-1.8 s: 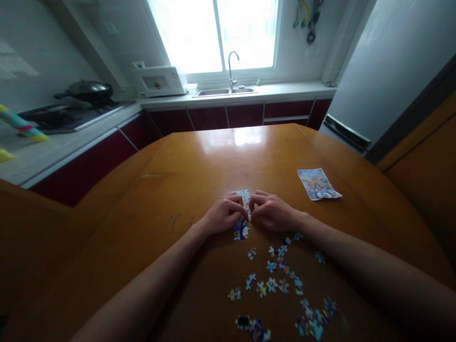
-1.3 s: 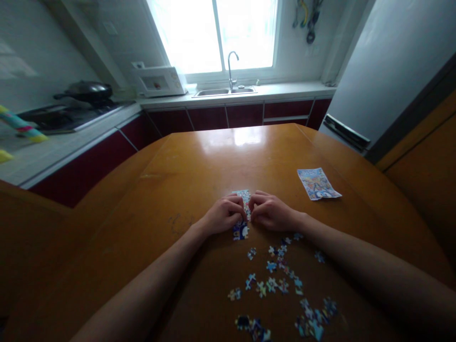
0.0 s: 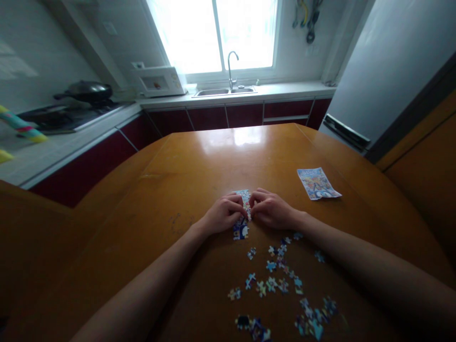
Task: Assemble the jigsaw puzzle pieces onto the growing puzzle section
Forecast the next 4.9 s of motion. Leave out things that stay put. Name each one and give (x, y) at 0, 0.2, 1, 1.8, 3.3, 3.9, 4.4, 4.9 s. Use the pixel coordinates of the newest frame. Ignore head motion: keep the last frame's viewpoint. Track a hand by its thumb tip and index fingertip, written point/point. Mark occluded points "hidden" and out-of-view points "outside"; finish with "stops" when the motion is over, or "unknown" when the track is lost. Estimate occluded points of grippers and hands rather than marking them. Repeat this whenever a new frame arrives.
left hand: (241, 212)/(249, 221) (240, 212)/(249, 220) (240, 211)/(249, 219) (231, 200)/(238, 208) (232, 201)/(239, 208) (234, 204)/(242, 211) (241, 212)/(249, 221) (237, 206)/(243, 215)
right hand: (256, 214)/(252, 221) (256, 214)/(252, 221) (256, 213)/(253, 220) (264, 196)/(260, 200) stops

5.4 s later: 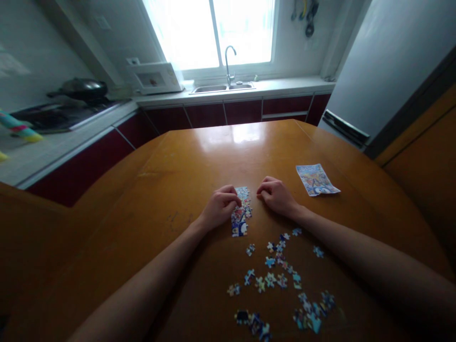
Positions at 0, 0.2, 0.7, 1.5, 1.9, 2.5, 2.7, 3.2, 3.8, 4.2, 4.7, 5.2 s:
light blue patterned puzzle piece: (249, 276) (249, 276) (249, 276) (249, 194) (248, 197) (247, 199) (247, 201) (246, 215) (245, 217) (249, 219) stops
left hand: (234, 202)/(241, 209) (234, 202)/(241, 209) (228, 195)/(236, 200) (230, 195)/(238, 199) (246, 204)/(246, 197) (244, 203)/(244, 199) (246, 205)/(245, 200) (244, 203)/(237, 222) (246, 206)/(237, 224) (243, 205)/(242, 222) (246, 210)/(242, 225) (246, 209)/(246, 222)
right hand: (262, 193)/(259, 197) (262, 191)/(259, 196) (247, 272)/(253, 277) (249, 196)/(248, 194) (249, 198)/(254, 197) (248, 202)/(249, 198) (250, 204)/(249, 204) (253, 220)/(251, 226) (254, 222)/(251, 227) (253, 204)/(253, 212) (252, 216)/(258, 223) (254, 201)/(255, 212)

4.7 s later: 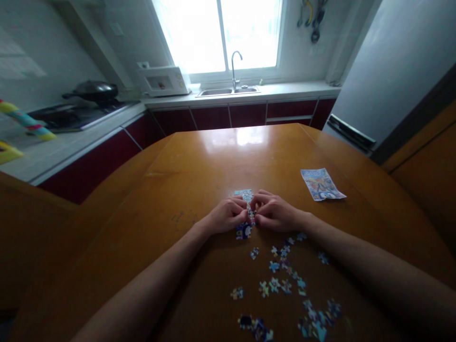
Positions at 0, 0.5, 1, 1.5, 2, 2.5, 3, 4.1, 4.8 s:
blue and turquoise puzzle piece: (274, 266) (274, 266) (274, 266) (274, 266) (274, 266) (274, 266) (274, 266) (257, 217) (254, 228)
left hand: (251, 213)/(247, 228) (251, 211)/(251, 225) (249, 207)/(248, 223) (250, 205)/(246, 221) (251, 209)/(244, 224) (253, 210)/(248, 224) (247, 200)/(245, 216) stops
right hand: (257, 219)/(263, 226) (259, 204)/(260, 215) (258, 208)/(260, 218) (258, 211)/(259, 220) (256, 214)/(255, 222) (257, 209)/(256, 218) (259, 218)/(257, 223) (260, 219)/(256, 222) (259, 226)/(256, 232)

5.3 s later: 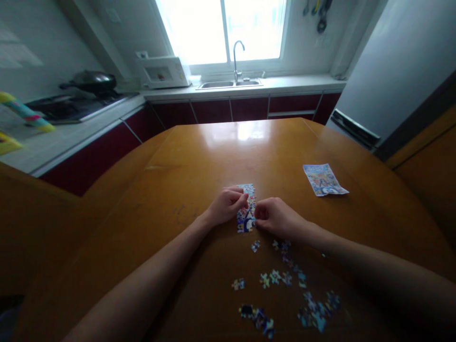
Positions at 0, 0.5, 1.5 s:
left hand: (249, 195)/(246, 210) (251, 207)/(251, 219) (254, 213)/(248, 228)

